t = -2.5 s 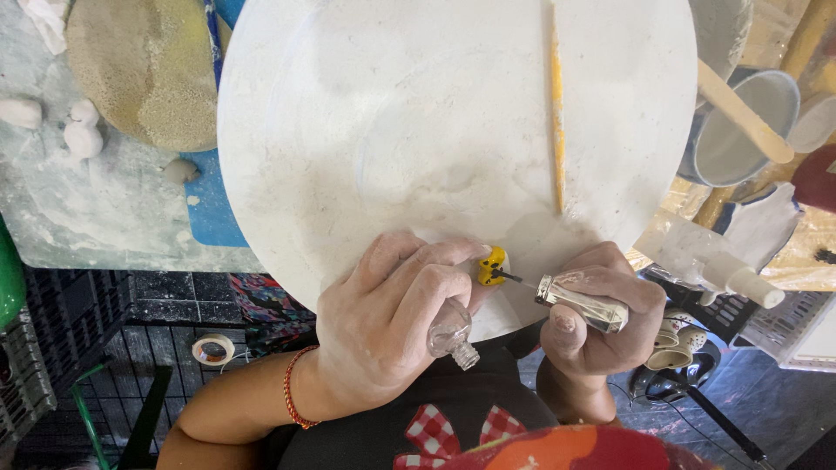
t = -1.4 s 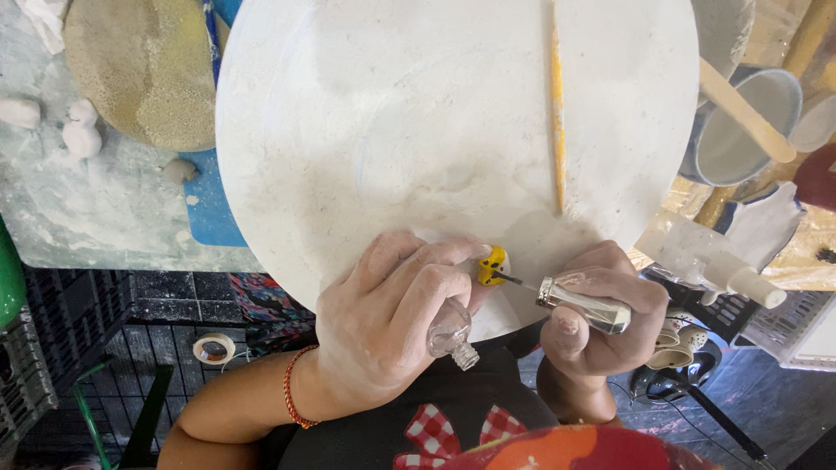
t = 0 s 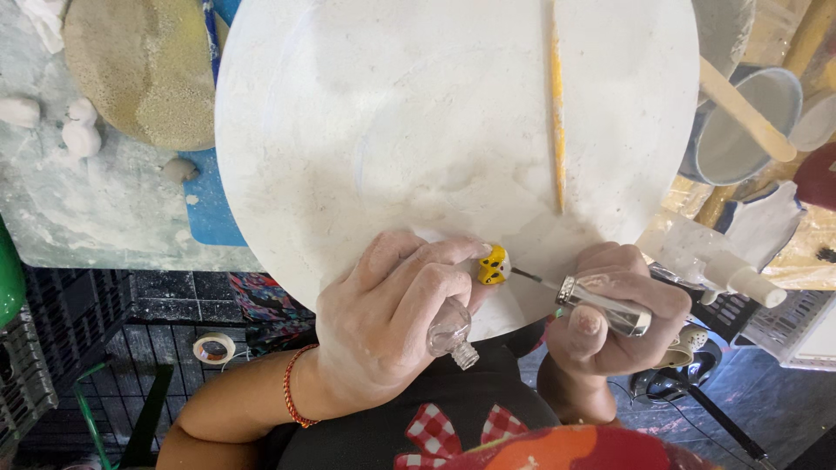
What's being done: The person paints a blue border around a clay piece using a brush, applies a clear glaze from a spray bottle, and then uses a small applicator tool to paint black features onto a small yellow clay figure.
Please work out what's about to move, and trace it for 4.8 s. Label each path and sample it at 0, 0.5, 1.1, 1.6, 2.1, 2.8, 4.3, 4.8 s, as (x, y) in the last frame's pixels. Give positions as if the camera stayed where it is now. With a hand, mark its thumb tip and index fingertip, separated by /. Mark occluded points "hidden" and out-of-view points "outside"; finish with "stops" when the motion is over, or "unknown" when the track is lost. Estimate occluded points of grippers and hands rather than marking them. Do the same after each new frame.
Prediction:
silver nail polish cap with brush: (600, 307) (584, 304) (583, 302) (605, 304) (594, 327) (569, 323) (564, 327) (575, 322)
left hand: (490, 287)/(458, 287) (485, 288)/(460, 287) (484, 286)/(456, 288) (486, 284)/(455, 289) (491, 297)/(452, 302) (479, 302)/(454, 296) (468, 299)/(451, 295) (481, 296)/(452, 295)
right hand: (592, 315)/(619, 281) (571, 316)/(602, 281) (567, 313)/(602, 281) (599, 309)/(622, 283) (575, 324)/(610, 304) (542, 321)/(580, 297) (536, 326)/(575, 302) (548, 324)/(590, 297)

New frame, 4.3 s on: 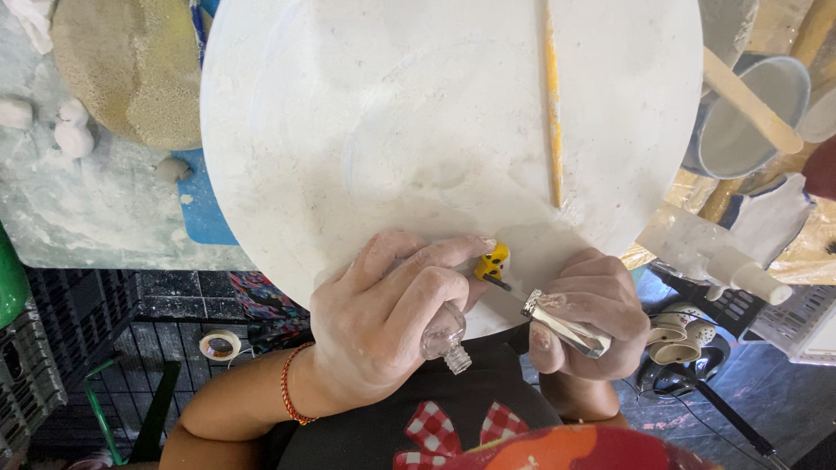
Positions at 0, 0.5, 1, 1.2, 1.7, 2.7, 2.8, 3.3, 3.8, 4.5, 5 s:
silver nail polish cap with brush: (564, 322) (576, 317) (571, 321) (565, 320) (577, 317) (560, 325) (561, 324) (584, 329) (557, 321) (568, 318) (567, 315)
right hand: (536, 321)/(576, 297) (548, 319)/(591, 292) (540, 321)/(582, 296) (536, 317)/(570, 293) (546, 323)/(591, 296) (535, 321)/(572, 299) (535, 321)/(573, 299) (558, 330)/(600, 310) (529, 317)/(560, 296) (541, 315)/(580, 295) (537, 312)/(577, 292)

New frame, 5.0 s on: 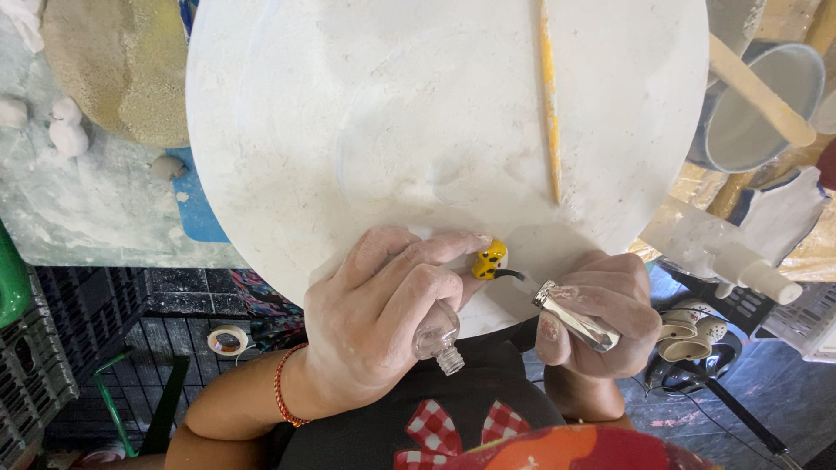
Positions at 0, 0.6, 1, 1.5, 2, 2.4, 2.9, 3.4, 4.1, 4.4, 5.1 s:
silver nail polish cap with brush: (573, 315) (583, 310) (606, 331) (587, 322) (567, 321) (565, 312) (565, 312) (616, 348) (518, 413) (504, 405) (593, 349)
left hand: (470, 286)/(441, 296) (481, 286)/(442, 295) (476, 284)/(445, 288) (477, 285)/(439, 291) (476, 287)/(437, 294) (470, 288)/(435, 298) (471, 284)/(433, 302) (464, 293)/(428, 304) (450, 310)/(443, 289) (450, 305)/(446, 284) (441, 304)/(433, 292)
right hand: (543, 311)/(584, 290) (555, 307)/(598, 288) (589, 344)/(636, 317) (568, 342)/(604, 296) (541, 330)/(583, 298) (542, 321)/(587, 293) (548, 323)/(585, 294) (600, 341)/(634, 315) (506, 409)/(522, 394) (483, 393)/(504, 384) (579, 362)/(611, 319)

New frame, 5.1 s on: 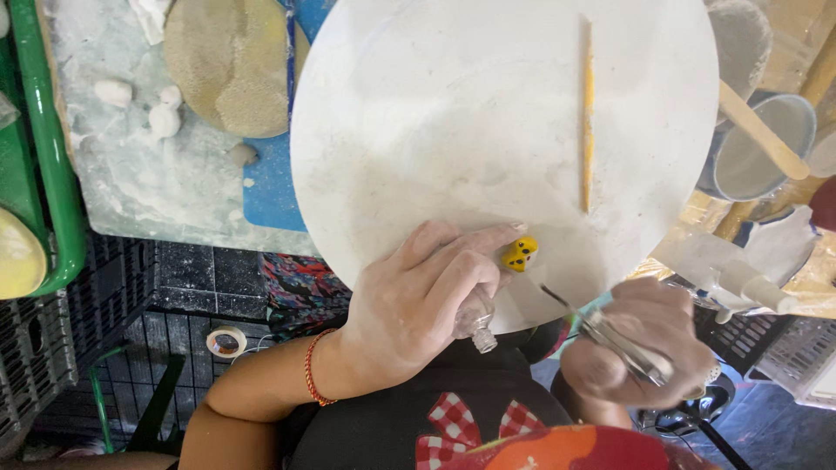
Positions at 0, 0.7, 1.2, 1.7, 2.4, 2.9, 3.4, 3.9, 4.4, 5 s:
clear glass nail polish bottle: (474, 317) (477, 320) (476, 320) (472, 320) (473, 320) (462, 318) (459, 315) (456, 315) (456, 315) (448, 320)
silver nail polish cap with brush: (619, 347) (599, 322) (620, 314) (615, 289) (610, 294) (621, 313) (617, 321) (609, 310) (607, 311) (563, 328)
left hand: (481, 295)/(481, 280) (482, 289)/(487, 277) (479, 288)/(487, 278) (484, 285)/(482, 278) (489, 289)/(483, 279) (495, 284)/(473, 280) (497, 286)/(471, 282) (494, 285)/(469, 282) (493, 285)/(468, 282) (480, 292)/(461, 287)
right hand: (606, 358)/(637, 321) (574, 333)/(618, 303) (607, 334)/(636, 292) (599, 302)/(629, 263) (597, 303)/(630, 270) (621, 319)/(649, 294) (608, 336)/(630, 304) (608, 326)/(618, 294) (599, 314)/(618, 297) (529, 331)/(566, 315)

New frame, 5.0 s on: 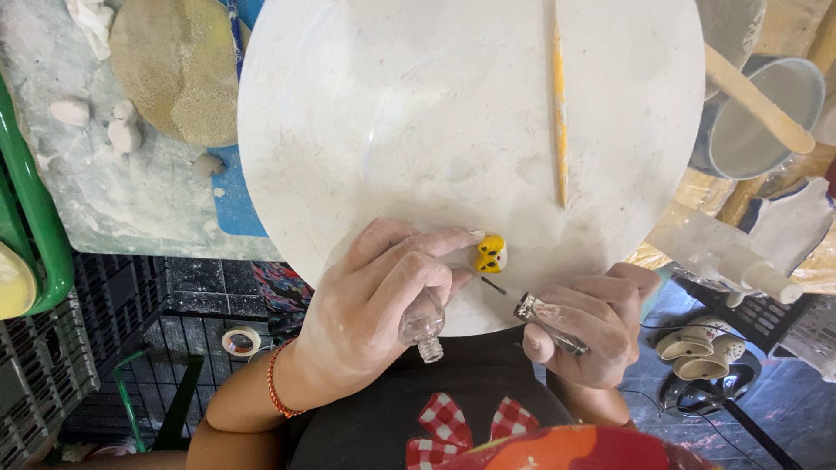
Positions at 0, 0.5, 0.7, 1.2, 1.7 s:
clear glass nail polish bottle: (422, 324) (394, 322) (398, 324) (427, 331) (438, 328)
silver nail polish cap with brush: (549, 324) (564, 325) (565, 323) (573, 316) (559, 315)
left hand: (457, 293)/(432, 290) (444, 272)/(408, 284) (442, 272)/(409, 287) (435, 308)/(442, 282) (457, 304)/(455, 281)
right hand: (513, 328)/(551, 310) (541, 332)/(579, 309) (544, 334)/(584, 311) (555, 328)/(595, 302) (531, 322)/(571, 298)

